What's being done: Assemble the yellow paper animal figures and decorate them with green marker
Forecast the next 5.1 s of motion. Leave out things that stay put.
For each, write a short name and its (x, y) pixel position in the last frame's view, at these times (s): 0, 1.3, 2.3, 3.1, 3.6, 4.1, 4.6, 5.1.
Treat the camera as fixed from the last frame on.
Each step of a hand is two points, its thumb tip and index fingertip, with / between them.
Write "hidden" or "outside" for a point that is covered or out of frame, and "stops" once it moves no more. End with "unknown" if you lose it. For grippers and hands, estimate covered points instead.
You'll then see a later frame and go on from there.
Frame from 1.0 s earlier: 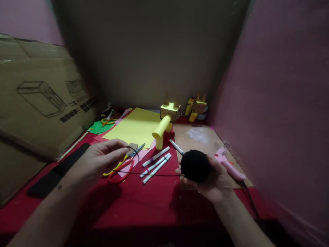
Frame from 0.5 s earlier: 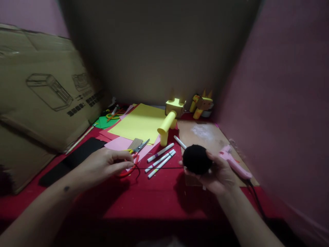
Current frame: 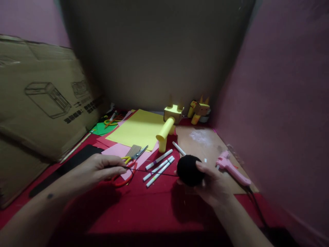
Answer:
black yarn ball: (190, 170) (177, 180) stops
strand of black yarn: (141, 171) (155, 162) (156, 156) (157, 155) (161, 154) (166, 157) (164, 161) (158, 157)
left hand: (127, 169)/(125, 177) (154, 161)/(154, 168) (153, 156)/(154, 156) (154, 149)/(152, 150) (156, 157)/(153, 158) (164, 165)/(161, 171) (159, 168)/(159, 174) (150, 156)/(147, 160)
right hand: (195, 164)/(188, 160) (156, 168)/(152, 168) (158, 161)/(159, 163) (158, 162)/(161, 163) (163, 155)/(166, 158) (167, 151)/(167, 153) (169, 147)/(174, 150) (169, 147)/(173, 151)

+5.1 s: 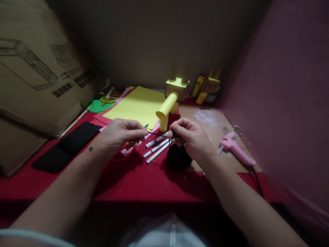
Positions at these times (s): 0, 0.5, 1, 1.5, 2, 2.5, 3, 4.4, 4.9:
strand of black yarn: (157, 134) (164, 137) (162, 137) (165, 139) (166, 133) (168, 135) (166, 132) stops
left hand: (149, 134)/(146, 138) (158, 134)/(158, 140) (155, 132)/(155, 137) (163, 134)/(157, 136) (165, 133)/(162, 125) (173, 129)/(176, 132) (173, 137)/(170, 145) (169, 138)/(167, 145) (168, 139)/(167, 145)
right hand: (170, 124)/(174, 129) (163, 129)/(166, 132) (160, 133)/(164, 134) (161, 134)/(165, 134) (164, 125)/(167, 130) (164, 127)/(167, 129) (167, 129)/(170, 130) (167, 130)/(163, 125) (165, 132)/(166, 130)

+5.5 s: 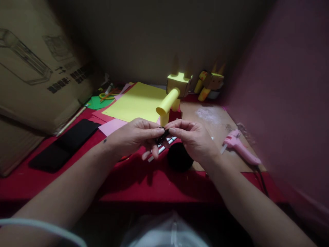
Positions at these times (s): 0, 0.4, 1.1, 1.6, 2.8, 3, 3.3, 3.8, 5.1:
strand of black yarn: (163, 134) (157, 134) (164, 140) (163, 141) (152, 133) (153, 128) (147, 130) (136, 145) (135, 155)
left hand: (168, 134)/(168, 143) (156, 131)/(159, 136) (132, 112)/(135, 108) (165, 137)/(163, 139) (147, 111)/(144, 118) (145, 113)/(144, 117) (143, 123)/(143, 122) (116, 138)/(112, 139) unknown
right hand: (168, 129)/(169, 129) (169, 129)/(170, 129) (162, 131)/(165, 132) (160, 133)/(163, 134) (162, 139)/(162, 144) (161, 139)/(160, 143) (161, 138)/(160, 142) (164, 137)/(163, 142) (167, 137)/(166, 142)

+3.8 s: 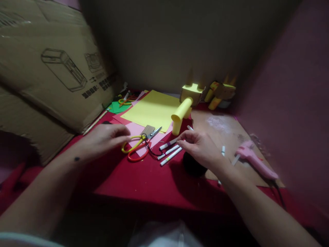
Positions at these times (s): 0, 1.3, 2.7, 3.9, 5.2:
scissors with red and yellow handles: (141, 143) hidden (159, 164) (172, 157) (131, 138)
strand of black yarn: (150, 148) (148, 157) (138, 150) (141, 146) (148, 156)
right hand: (178, 142)/(178, 147) (180, 142)/(180, 146) (188, 126)/(190, 131) (191, 125)/(191, 130) (192, 128)/(193, 133)

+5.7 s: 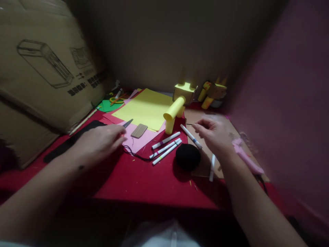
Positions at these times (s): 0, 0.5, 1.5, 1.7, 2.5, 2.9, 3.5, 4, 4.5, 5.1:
scissors with red and yellow handles: (123, 128) (101, 136) stops
strand of black yarn: (139, 156) (148, 158) (144, 153) (148, 144) (146, 144) (146, 140) (147, 150) (145, 150) (145, 150) (126, 132)
left hand: (127, 138)/(124, 141) (141, 154)/(138, 160) (132, 155)/(129, 164) (139, 142)/(141, 142) (150, 134)/(147, 140) (141, 131)/(142, 128) (150, 144)/(152, 144) (148, 139)/(148, 141) (152, 142)/(154, 141) (108, 104)/(104, 106)
right hand: (194, 124)/(196, 129) (161, 175)/(157, 182) (150, 140)/(148, 142) (149, 139)/(147, 148) (141, 148)/(139, 155) (143, 146)/(141, 154) (146, 153)/(139, 156) (145, 153)/(139, 156) (145, 150)/(140, 154) (143, 158)/(138, 161)

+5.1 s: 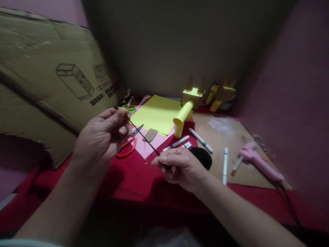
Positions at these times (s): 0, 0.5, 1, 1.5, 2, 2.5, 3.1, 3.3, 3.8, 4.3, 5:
strand of black yarn: (143, 136) (138, 138) (157, 157) (160, 155) (162, 152) (163, 153) (158, 150) (158, 145) (156, 143) (154, 141) (154, 142)
left hand: (126, 112)/(125, 114) (116, 113)/(110, 115) (164, 149)/(161, 159) (167, 151)/(164, 157) (167, 154)/(165, 161) (167, 157)/(165, 164) (166, 152)/(161, 158) (162, 141)/(162, 141) (161, 135)/(159, 136) (147, 126)/(142, 128) (148, 132)/(142, 133)
right hand: (158, 160)/(154, 163) (159, 151)/(159, 160) (157, 147)/(168, 165) (159, 151)/(165, 166) (161, 148)/(167, 163) (161, 148)/(168, 162) (170, 136)/(169, 152) (163, 145)/(161, 140) (158, 152)/(155, 148) (160, 148)/(165, 152) (162, 148)/(168, 155)

